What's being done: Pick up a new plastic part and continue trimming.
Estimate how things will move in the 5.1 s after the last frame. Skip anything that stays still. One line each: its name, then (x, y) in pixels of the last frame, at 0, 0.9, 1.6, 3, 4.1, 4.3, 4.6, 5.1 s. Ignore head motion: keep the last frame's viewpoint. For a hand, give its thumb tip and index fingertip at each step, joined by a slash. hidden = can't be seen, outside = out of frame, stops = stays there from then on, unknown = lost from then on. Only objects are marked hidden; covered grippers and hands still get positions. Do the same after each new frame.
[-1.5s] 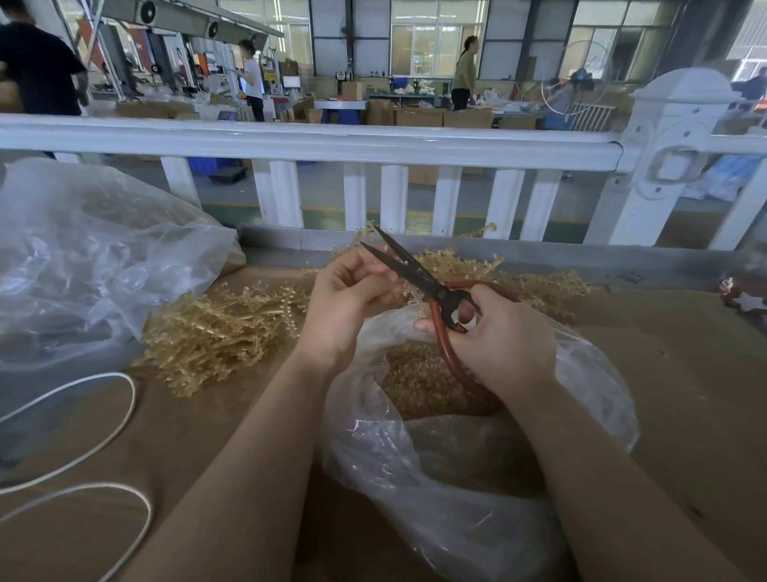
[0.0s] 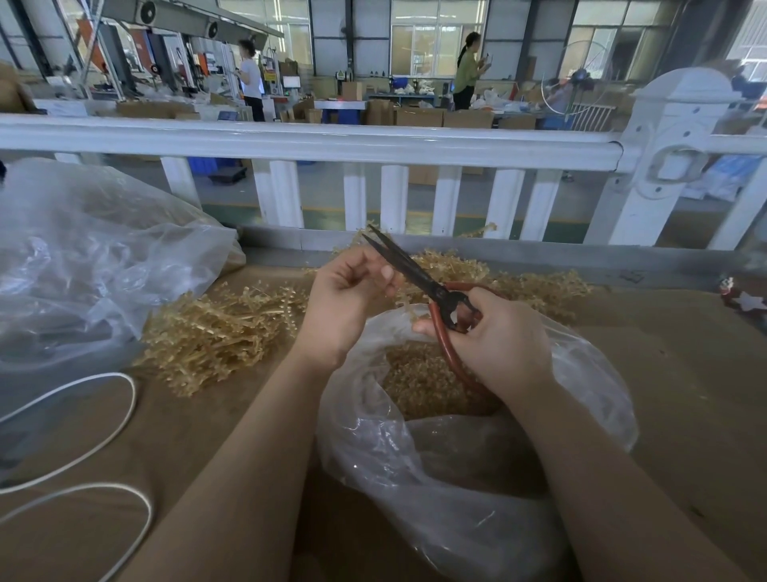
red-handled scissors: (441, 296) (485, 263) (505, 252) (470, 266) (440, 295) stops
golden plastic branched sprig: (393, 270) (435, 299) (431, 274) (411, 297) (371, 272) stops
left hand: (386, 271)/(395, 272) (433, 316)/(430, 303) (425, 301)/(425, 307) (428, 292)/(434, 299) (395, 272)/(397, 279) (388, 278)/(382, 286) (391, 277)/(389, 289) (395, 280)/(392, 291)
right hand: (414, 323)/(453, 327) (449, 292)/(449, 289) (465, 268)/(461, 272) (435, 293)/(439, 299) (409, 321)/(437, 301) (408, 320)/(437, 295) (410, 323)/(434, 301) (410, 324)/(435, 301)

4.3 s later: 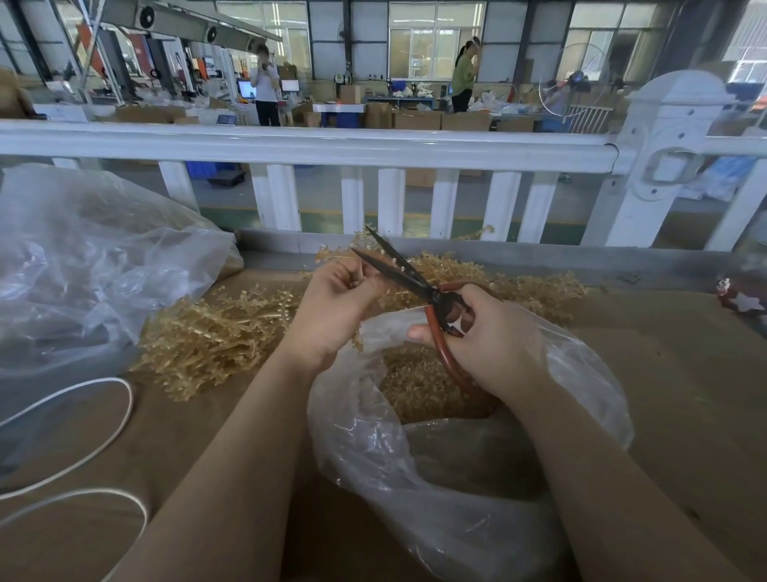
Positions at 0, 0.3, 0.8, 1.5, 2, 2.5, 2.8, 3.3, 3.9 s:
red-handled scissors: (437, 299) (436, 301) (436, 301) (433, 303) (432, 304) (436, 302) (434, 303) (434, 304) (428, 313)
golden plastic branched sprig: (369, 276) (368, 277) (368, 277) (372, 281) (374, 285) (365, 295) (364, 299) (365, 305) (363, 323)
left hand: (385, 281)/(379, 289) (388, 280)/(385, 292) (391, 283)/(388, 294) (391, 296)/(385, 312) (392, 302)/(388, 317) (380, 278)/(391, 277) (380, 282)/(390, 282) (385, 290)/(396, 288) (388, 309)/(396, 305)
right hand: (405, 323)/(434, 298) (407, 326)/(432, 304) (406, 327)/(432, 304) (407, 329)/(430, 305) (407, 332)/(431, 314) (408, 328)/(439, 314) (410, 328)/(439, 311) (411, 330)/(439, 316) (407, 341)/(437, 328)

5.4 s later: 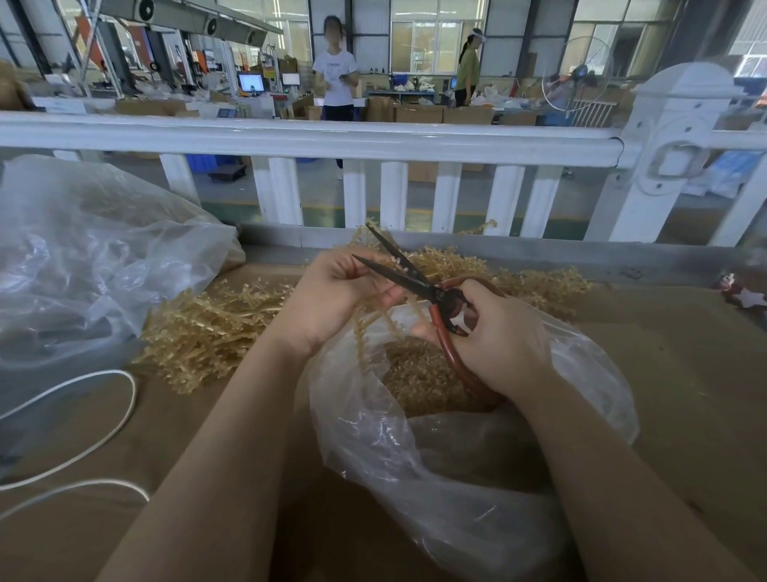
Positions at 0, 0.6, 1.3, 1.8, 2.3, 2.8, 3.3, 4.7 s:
red-handled scissors: (440, 296) (442, 296) (441, 296) (441, 295) (439, 294) (442, 294) (441, 294) (507, 251)
golden plastic branched sprig: (379, 306) (379, 305) (381, 308) (382, 309) (381, 309) (383, 310) (383, 311) (434, 277)
left hand: (389, 280)/(407, 277) (389, 277)/(397, 274) (389, 280)/(409, 284) (395, 277)/(412, 280) (391, 281)/(408, 281) (392, 285)/(409, 288) (396, 283)/(415, 285) (436, 272)/(436, 285)
right hand: (414, 320)/(441, 302) (414, 321)/(437, 301) (417, 312)/(446, 302) (428, 307)/(446, 303) (424, 308)/(445, 306) (419, 310)/(444, 300) (425, 308)/(447, 303) (467, 264)/(465, 281)

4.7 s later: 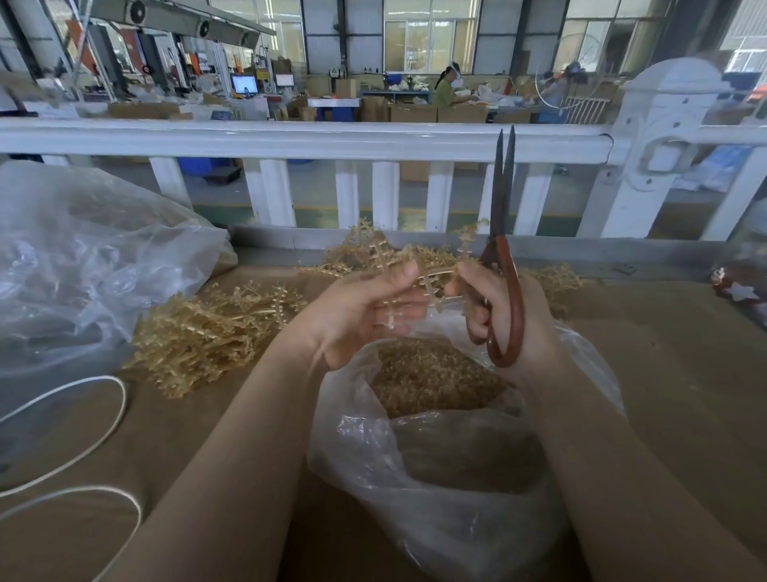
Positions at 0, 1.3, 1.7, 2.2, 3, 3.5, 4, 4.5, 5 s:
red-handled scissors: (497, 248) (436, 286) (435, 288) (437, 287) (456, 267) (442, 274) (435, 286) stops
golden plastic branched sprig: (425, 276) (364, 239) (362, 236) (362, 234) (412, 267) (391, 258) (380, 247) (376, 246) (371, 244)
left hand: (424, 271)/(426, 284) (385, 268)/(393, 268) (388, 263)/(394, 262) (386, 258)/(393, 259) (420, 283)/(415, 285) (387, 264)/(391, 269) (378, 268)/(384, 269) (378, 273)/(382, 275) (381, 262)/(385, 262)
right hand: (458, 262)/(456, 280) (407, 309)/(440, 295) (405, 310)/(443, 304) (408, 307)/(442, 299) (423, 285)/(435, 309) (410, 298)/(435, 295) (407, 308)/(442, 297) stops

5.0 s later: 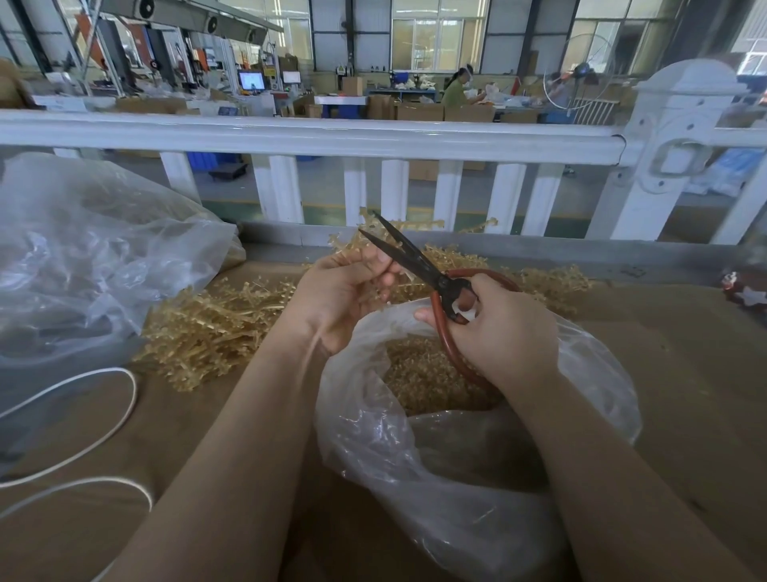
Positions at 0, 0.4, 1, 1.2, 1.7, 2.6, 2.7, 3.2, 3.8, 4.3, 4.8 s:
red-handled scissors: (445, 286) (446, 286) (448, 287) (450, 287) (446, 288) (446, 288) (449, 286) (479, 264) (472, 259) stops
golden plastic branched sprig: (383, 241) (385, 240) (389, 239) (390, 239) (388, 258) (392, 259) (391, 258) (416, 275) (422, 272) (431, 274) (428, 274)
left hand: (393, 260)/(396, 260) (392, 252)/(398, 255) (390, 255)/(392, 247) (388, 251)/(390, 251) (392, 269)/(399, 264) (399, 264)/(398, 267) (394, 264)/(395, 265) (411, 268)/(410, 274) (416, 264)/(424, 281) (416, 262)/(413, 266) (404, 257)/(415, 269)
right hand: (416, 307)/(455, 297) (420, 303)/(463, 307) (419, 307)/(461, 310) (422, 308)/(462, 309) (418, 308)/(453, 295) (417, 310)/(457, 307) (420, 306)/(454, 313) (449, 280)/(455, 301) (435, 273)/(437, 292) (439, 287)/(437, 286) (437, 285)/(438, 285)

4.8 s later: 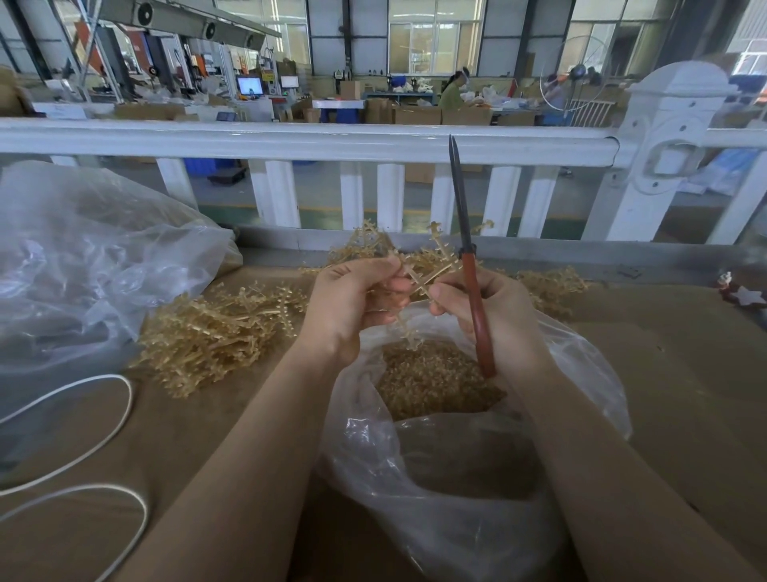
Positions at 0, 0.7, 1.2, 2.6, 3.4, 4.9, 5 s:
red-handled scissors: (467, 257) (462, 261) (436, 287) (437, 286) (479, 257) (440, 289) (441, 288)
golden plastic branched sprig: (422, 278) (415, 285) (390, 280) (400, 286) (429, 281) (375, 241) (375, 240)
left hand: (398, 261)/(409, 273) (402, 261)/(401, 264) (377, 266)/(392, 274) (388, 264)/(399, 259) (427, 276)/(422, 284) (393, 265)/(399, 246) (391, 265)/(396, 245)
right hand: (431, 288)/(432, 289) (424, 289)/(428, 297) (403, 310)/(442, 298) (402, 310)/(435, 314) (446, 281)/(450, 300) (411, 316)/(452, 306) (413, 315)/(454, 308)

